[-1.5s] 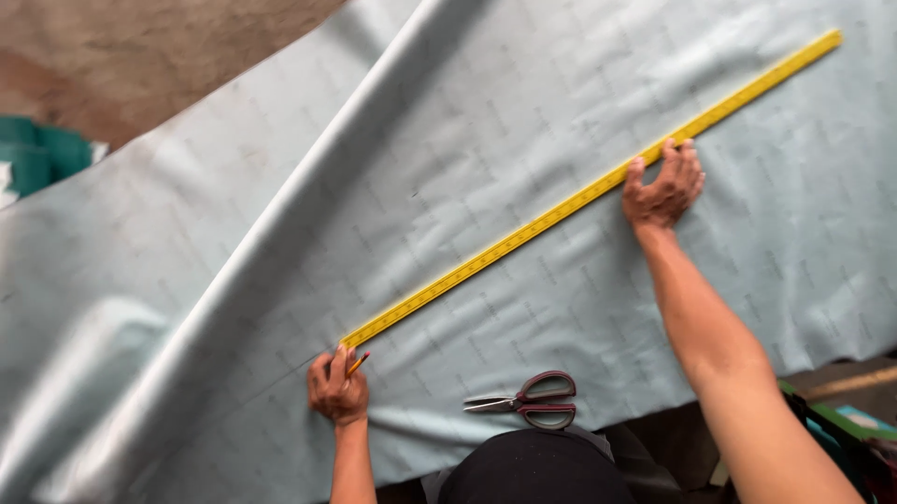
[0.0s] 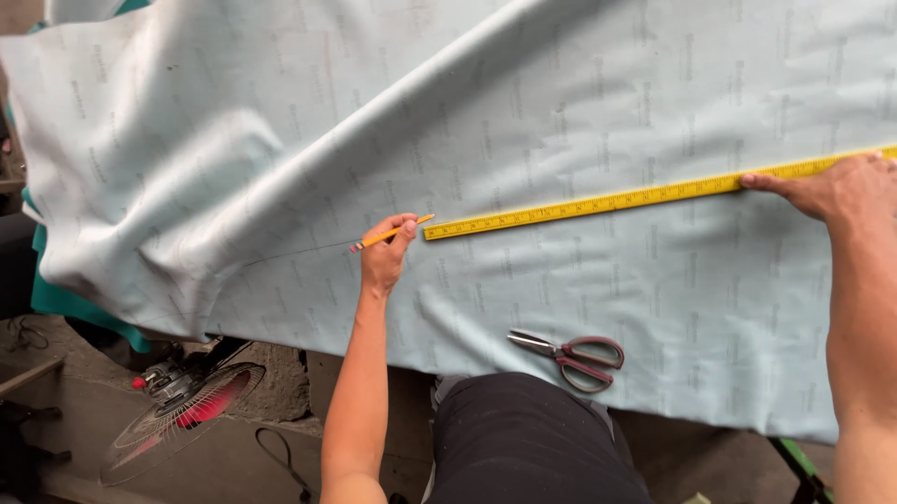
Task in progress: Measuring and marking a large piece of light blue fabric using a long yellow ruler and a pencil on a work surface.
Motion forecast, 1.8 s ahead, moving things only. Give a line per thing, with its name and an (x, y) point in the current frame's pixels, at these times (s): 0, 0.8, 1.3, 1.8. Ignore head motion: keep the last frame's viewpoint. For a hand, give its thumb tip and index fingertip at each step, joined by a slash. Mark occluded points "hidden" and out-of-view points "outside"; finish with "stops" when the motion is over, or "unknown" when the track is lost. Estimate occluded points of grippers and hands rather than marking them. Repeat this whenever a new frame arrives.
long yellow ruler: (708, 186) (731, 179) (742, 179) (742, 179)
yellow pencil: (394, 232) (447, 210) (566, 201) (594, 191)
left hand: (410, 216)/(415, 221) (476, 206)/(481, 209) (592, 197)/(597, 196) (623, 189)/(632, 187)

